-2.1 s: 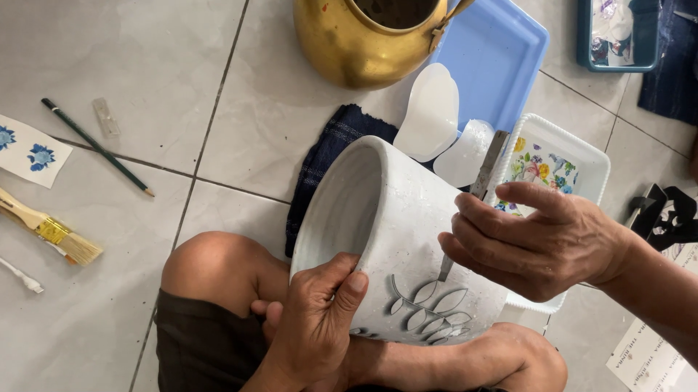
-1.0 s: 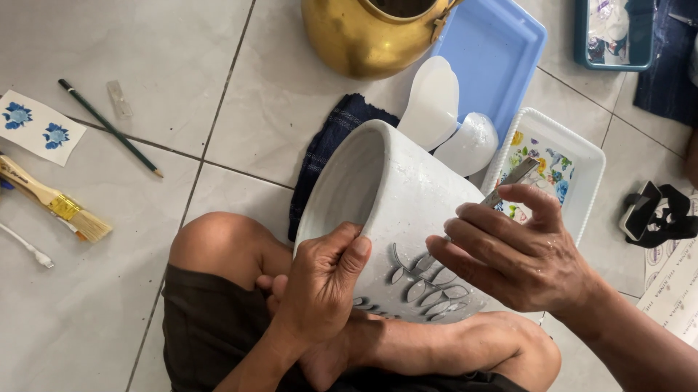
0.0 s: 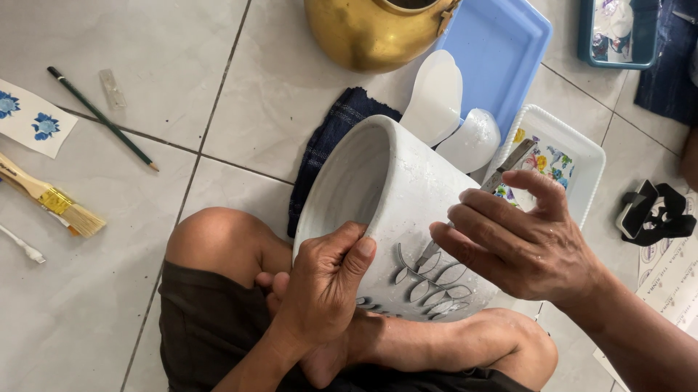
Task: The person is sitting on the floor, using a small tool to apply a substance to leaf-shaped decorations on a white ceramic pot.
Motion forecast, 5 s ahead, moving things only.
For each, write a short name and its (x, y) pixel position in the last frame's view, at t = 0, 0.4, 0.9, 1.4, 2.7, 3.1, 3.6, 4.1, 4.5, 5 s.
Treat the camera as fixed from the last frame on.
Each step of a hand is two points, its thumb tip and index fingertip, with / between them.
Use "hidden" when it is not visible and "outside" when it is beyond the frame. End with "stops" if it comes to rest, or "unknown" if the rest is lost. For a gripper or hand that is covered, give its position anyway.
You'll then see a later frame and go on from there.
white ceramic pot with leaf decorations: (398, 218) (398, 217) (395, 220) (395, 224) (398, 226) (398, 232) (399, 252) (389, 244) (387, 244) (390, 252)
metal utility knife: (476, 203) (479, 200) (495, 222) (499, 230) (508, 245) (519, 244) (512, 263) (482, 269) (502, 250) (517, 323)
right hand: (433, 223)/(453, 234) (444, 213)/(450, 225) (470, 229)/(454, 227) (483, 228)/(463, 235) (485, 246)/(473, 246) (495, 233)/(479, 239) (494, 250)/(461, 256) (453, 265)/(448, 250) (476, 254)/(441, 252) (513, 289)/(505, 284)

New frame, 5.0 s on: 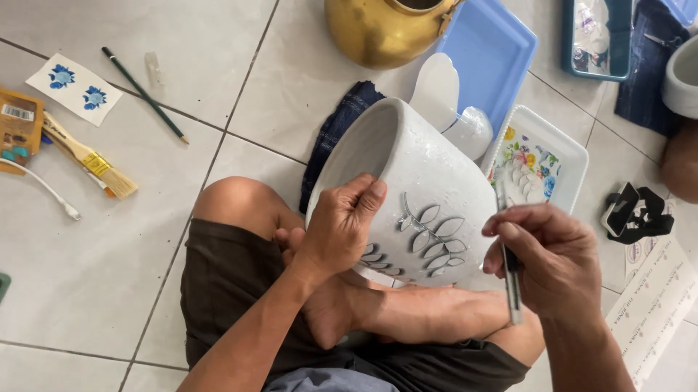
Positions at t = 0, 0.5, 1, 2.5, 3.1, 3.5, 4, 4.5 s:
white ceramic pot with leaf decorations: (402, 194) (408, 197) (392, 190) (387, 186) (389, 182) stops
metal utility knife: (508, 255) (574, 209) (423, 169) (411, 160) (406, 158) (398, 154) (400, 146) (405, 139)
right hand: (504, 227)/(498, 223) (511, 207)/(507, 220) (402, 191)/(437, 201) (396, 189)/(439, 198) (393, 191)/(437, 194) (388, 189)/(430, 192) (388, 180)/(430, 187) (391, 176)/(421, 185)

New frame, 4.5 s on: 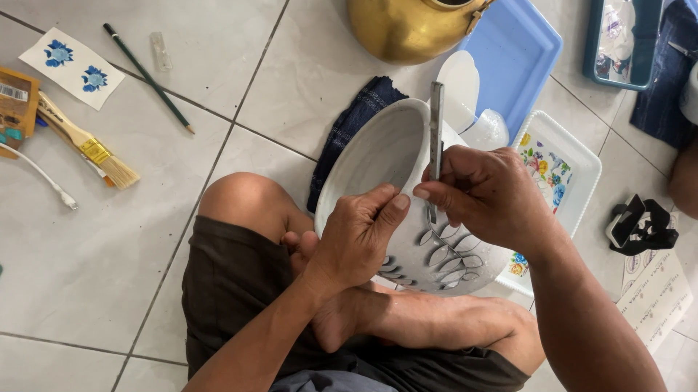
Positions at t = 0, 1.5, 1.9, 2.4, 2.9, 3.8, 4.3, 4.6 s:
white ceramic pot with leaf decorations: (412, 194) (414, 194) (416, 198) (426, 209) (439, 219) stops
metal utility knife: (435, 152) (456, 125) (463, 122) (534, 113) (543, 273) (520, 242) (521, 235) (520, 252)
left hand: (406, 196)/(382, 228) (404, 196)/(388, 228) (404, 197)/(386, 229) (400, 197)/(398, 227) (398, 190)/(391, 222) (393, 194)/(387, 226) stops
right hand: (417, 191)/(448, 202) (431, 161)/(443, 175) (432, 152)/(449, 172) (503, 125)/(494, 139) (520, 253)/(524, 233) (482, 230)/(485, 225) (489, 220)/(486, 215) (480, 239)/(482, 233)

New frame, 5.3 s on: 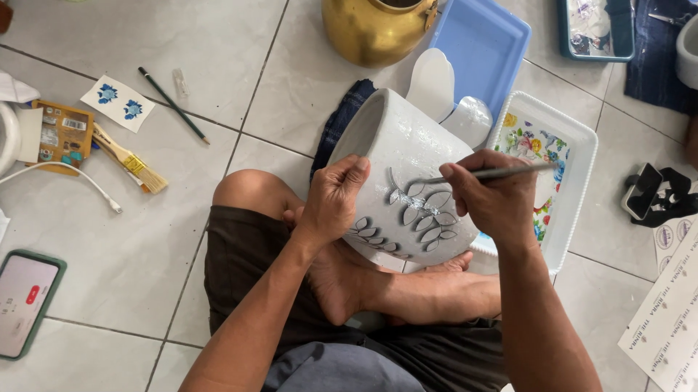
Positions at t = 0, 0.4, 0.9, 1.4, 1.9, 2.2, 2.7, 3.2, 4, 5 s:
metal utility knife: (483, 174) (472, 155) (477, 171) (476, 161) (471, 168) (473, 164) (484, 183) (501, 155) (406, 147) (435, 117)
right hand: (445, 168)/(450, 179) (434, 157)/(438, 167) (441, 169)/(443, 175) (445, 158)/(445, 162) (437, 165)/(437, 168) (441, 159)/(440, 162) (444, 178)/(446, 180) (455, 167)/(450, 160) (395, 165)/(408, 178) (405, 147)/(416, 156)

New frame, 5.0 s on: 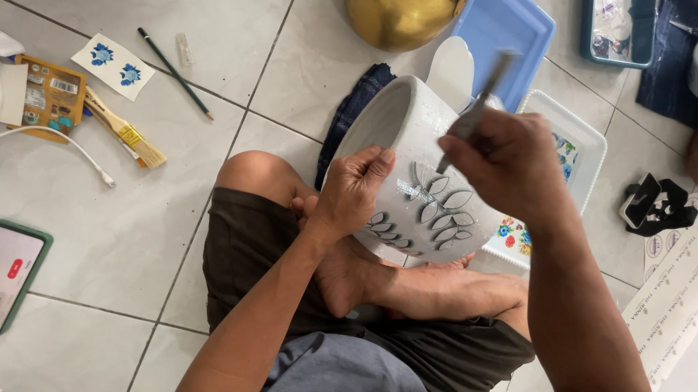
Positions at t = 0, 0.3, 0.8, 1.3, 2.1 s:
white ceramic pot with leaf decorations: (417, 170) (420, 170) (419, 169) (418, 170) (431, 173)
metal utility knife: (476, 112) (500, 128) (469, 115) (486, 102) (558, 121)
left hand: (388, 151)/(384, 185) (388, 150)/(384, 184) (387, 150)/(385, 183) (387, 150)/(386, 184) (393, 153)/(368, 184)
right hand: (438, 142)/(449, 153) (458, 155)/(469, 163) (431, 137)/(448, 153) (446, 120)/(461, 140) (519, 123)/(521, 150)

